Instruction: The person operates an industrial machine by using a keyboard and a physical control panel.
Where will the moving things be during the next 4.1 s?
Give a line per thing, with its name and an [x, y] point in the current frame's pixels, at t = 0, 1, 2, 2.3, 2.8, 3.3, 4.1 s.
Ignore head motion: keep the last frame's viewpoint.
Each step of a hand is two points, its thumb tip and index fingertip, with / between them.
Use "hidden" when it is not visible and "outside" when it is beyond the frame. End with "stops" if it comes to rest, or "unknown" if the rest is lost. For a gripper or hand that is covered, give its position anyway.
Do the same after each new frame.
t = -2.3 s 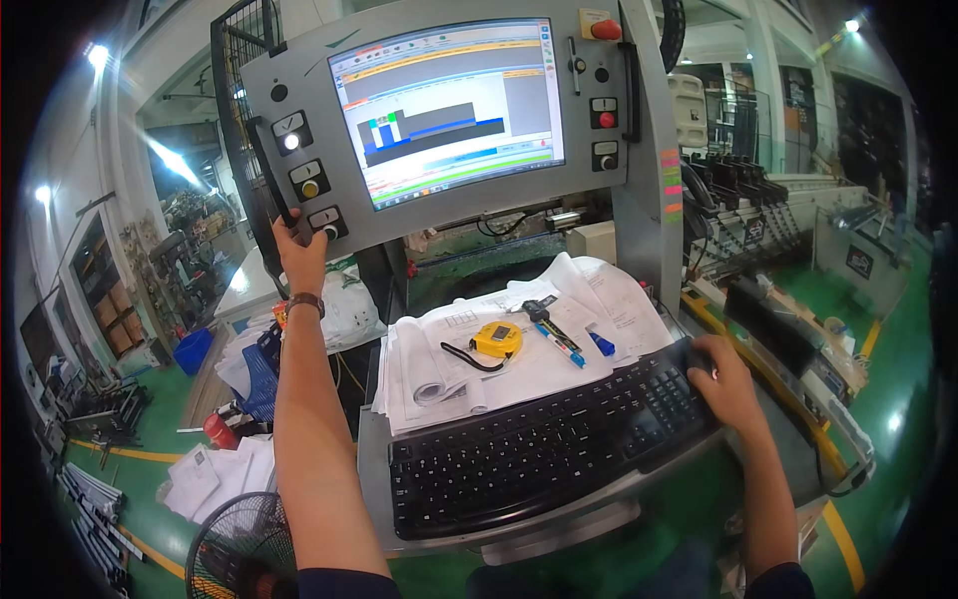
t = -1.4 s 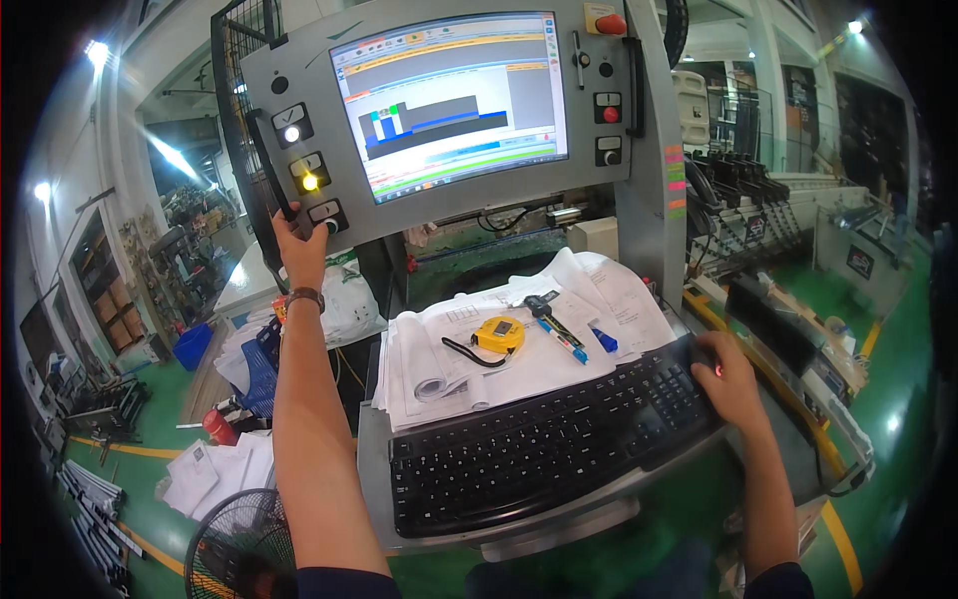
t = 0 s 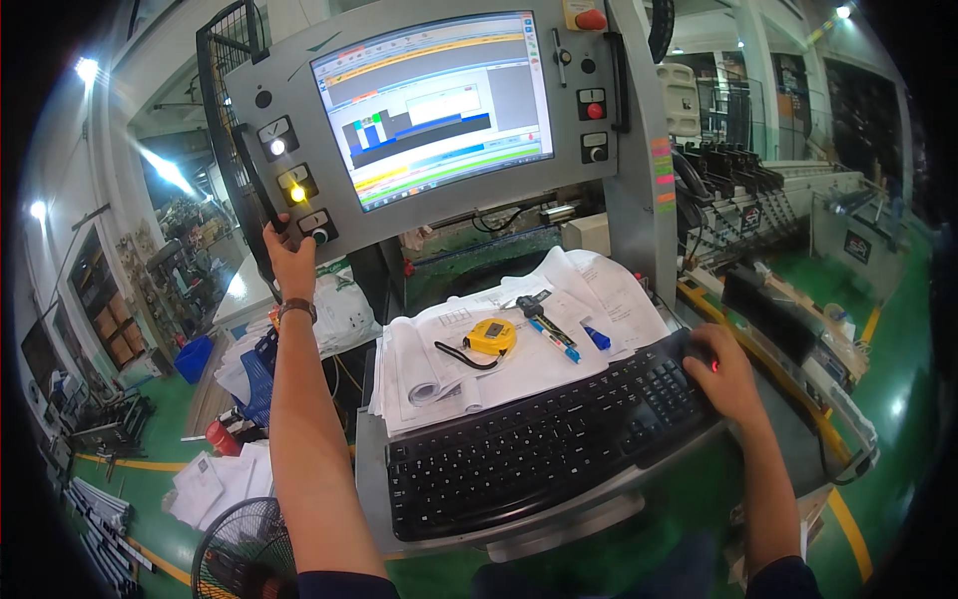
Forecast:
left hand: [305, 237]/[285, 216] [308, 236]/[285, 215] [309, 236]/[283, 215] [311, 236]/[286, 215] [305, 237]/[283, 215] [313, 234]/[290, 211] [292, 227]/[265, 214]

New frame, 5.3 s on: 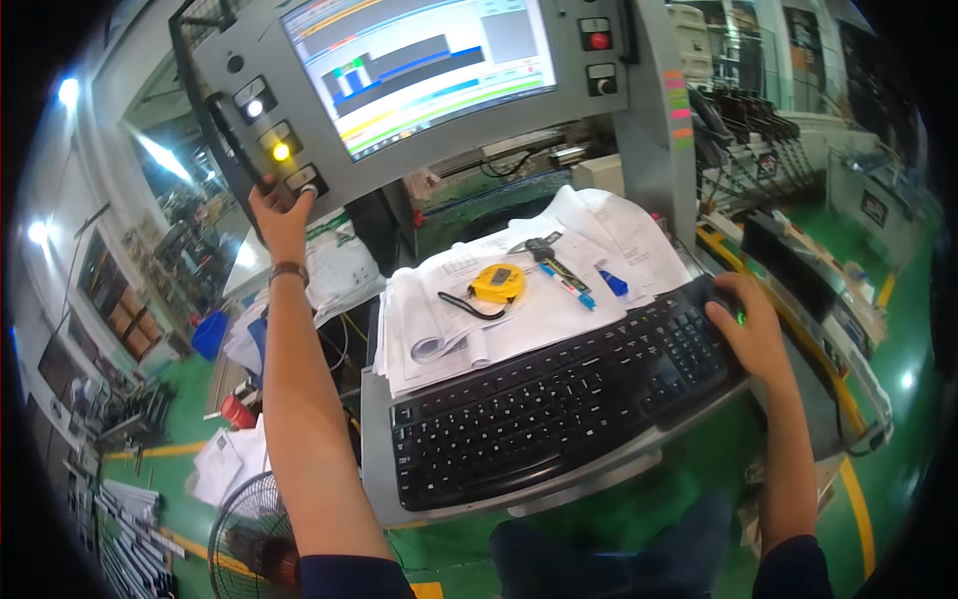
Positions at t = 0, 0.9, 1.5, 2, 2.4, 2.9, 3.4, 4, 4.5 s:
black computer mouse: [726, 302] [712, 305] [723, 299] [733, 299] [738, 300] [738, 299] [736, 300] [745, 298] [768, 302]
left hand: [301, 195]/[266, 179] [306, 188]/[267, 179] [299, 194]/[262, 182] [295, 194]/[259, 183] [294, 194]/[259, 182] [294, 194]/[260, 184] [293, 194]/[260, 182] [293, 195]/[259, 184] [289, 234]/[281, 233]

